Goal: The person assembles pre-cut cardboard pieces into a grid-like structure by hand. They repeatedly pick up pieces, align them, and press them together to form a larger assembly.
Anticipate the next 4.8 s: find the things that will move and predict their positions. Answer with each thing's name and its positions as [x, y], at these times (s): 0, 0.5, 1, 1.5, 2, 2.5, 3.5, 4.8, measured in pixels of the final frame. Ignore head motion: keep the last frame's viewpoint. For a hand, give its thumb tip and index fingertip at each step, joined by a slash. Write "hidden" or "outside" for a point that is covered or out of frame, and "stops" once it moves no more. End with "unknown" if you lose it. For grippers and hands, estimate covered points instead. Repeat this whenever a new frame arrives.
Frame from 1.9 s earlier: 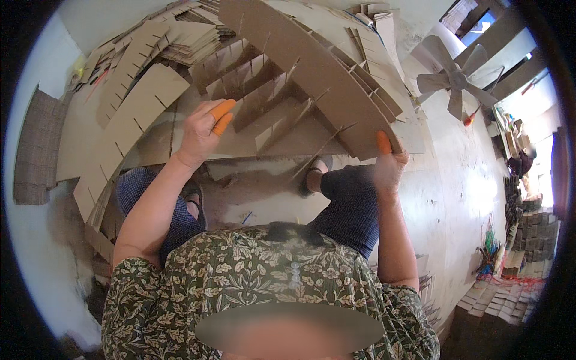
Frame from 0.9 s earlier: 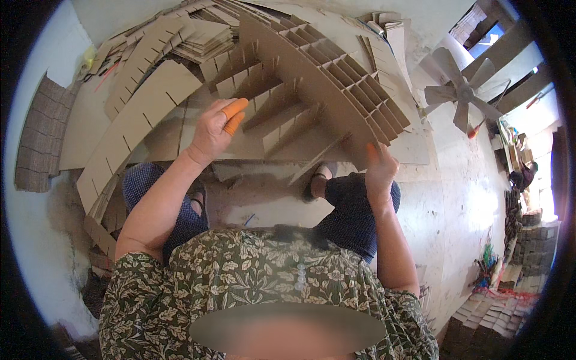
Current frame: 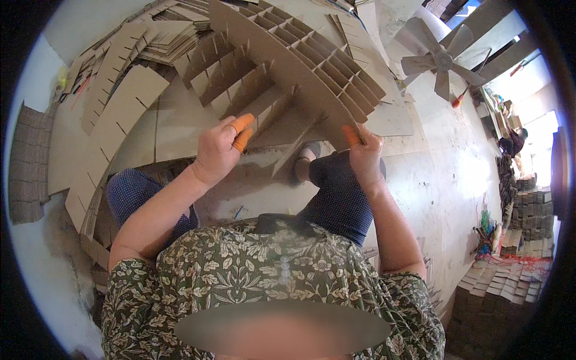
long slotted cardboard strip: [109, 133] [109, 133] [109, 133] [109, 133] [103, 141] [95, 149] [296, 70] [267, 75]
left hand: [250, 133]/[251, 119] [250, 129]/[250, 116] [287, 164]/[285, 151] [277, 140]/[269, 116] [155, 101]/[142, 89] [123, 97]/[122, 94] [222, 119]/[224, 106] [221, 121]/[224, 108]
right hand: [348, 129]/[348, 129] [347, 132]/[346, 131] [349, 136]/[345, 107] [347, 135]/[340, 110] [346, 129]/[340, 108] [325, 113]/[324, 96] [360, 131]/[360, 125] [337, 131]/[337, 127]

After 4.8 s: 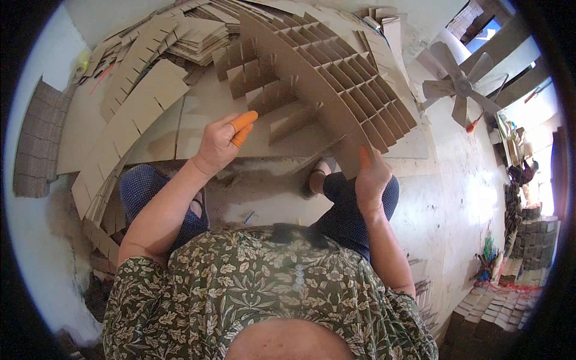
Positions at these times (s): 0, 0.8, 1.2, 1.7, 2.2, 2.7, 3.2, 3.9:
long slotted cardboard strip: [121, 129] [115, 129] [218, 118] [347, 99] [308, 86] [292, 82] [294, 78] [289, 97]
left hand: [251, 127]/[255, 114] [153, 100]/[151, 93] [240, 172]/[247, 149] [237, 144]/[238, 128] [238, 142]/[240, 130] [238, 138]/[239, 125] [232, 127]/[234, 113] [234, 91]/[236, 78]
right hand: [362, 150]/[363, 146] [353, 162]/[366, 149] [318, 147]/[303, 140] [395, 151]/[393, 145] [364, 153]/[365, 148] [360, 148]/[362, 142] [360, 149]/[364, 145] [345, 154]/[345, 150]

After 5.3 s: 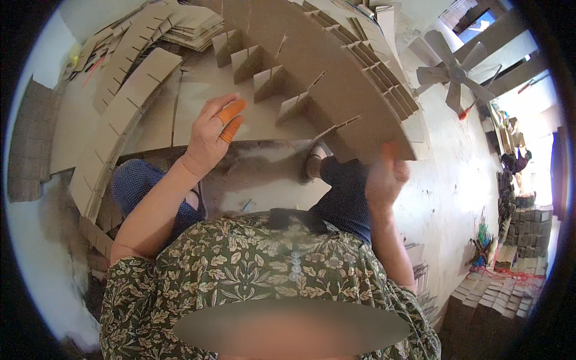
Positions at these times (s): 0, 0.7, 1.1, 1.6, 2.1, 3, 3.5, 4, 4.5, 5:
cardboard grid assembly: [320, 81] [320, 81] [320, 81] [320, 81] [320, 81] [318, 68] [326, 82] [363, 121] [505, 260] [394, 336]
long slotted cardboard strip: [322, 67] [283, 79] [280, 82] [285, 82] [289, 91] [283, 86] hidden hidden hidden hidden
left hand: [240, 121]/[242, 105] [229, 109]/[231, 98] [237, 108]/[239, 98] [247, 106]/[248, 95] [290, 136]/[286, 128] [244, 85]/[240, 74] [276, 111]/[267, 97] [275, 168]/[280, 157] [240, 149]/[240, 148] [225, 141]/[224, 142]
right hand: [381, 146]/[377, 141] [349, 143]/[371, 118] [344, 147]/[342, 116] [352, 160]/[350, 134] [354, 177]/[352, 149] [298, 107]/[295, 83] [378, 112]/[391, 113] [366, 139]/[365, 132] [466, 299]/[480, 292] [375, 338]/[377, 339]

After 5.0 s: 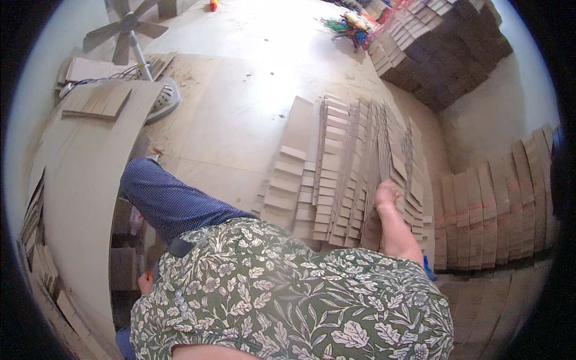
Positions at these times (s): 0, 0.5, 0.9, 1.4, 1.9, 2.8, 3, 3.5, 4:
long slotted cardboard strip: [121, 359] [121, 359] [121, 359] [121, 359] [121, 359] [121, 359] [121, 359] [114, 358] [125, 321]
closely slotted cardboard strip: [69, 324] [69, 324] [69, 324] [69, 324] [64, 326] [74, 340] [77, 345] hidden hidden
left hand: [152, 269]/[153, 270] [142, 273]/[138, 267] [67, 311]/[62, 311] unknown
right hand: [387, 184]/[390, 182] [367, 161]/[369, 160] [228, 141]/[221, 133] [142, 228]/[136, 229] [145, 232]/[140, 232] [140, 227]/[139, 227] [143, 223]/[140, 224] [137, 222]/[135, 220] [107, 240]/[111, 247]

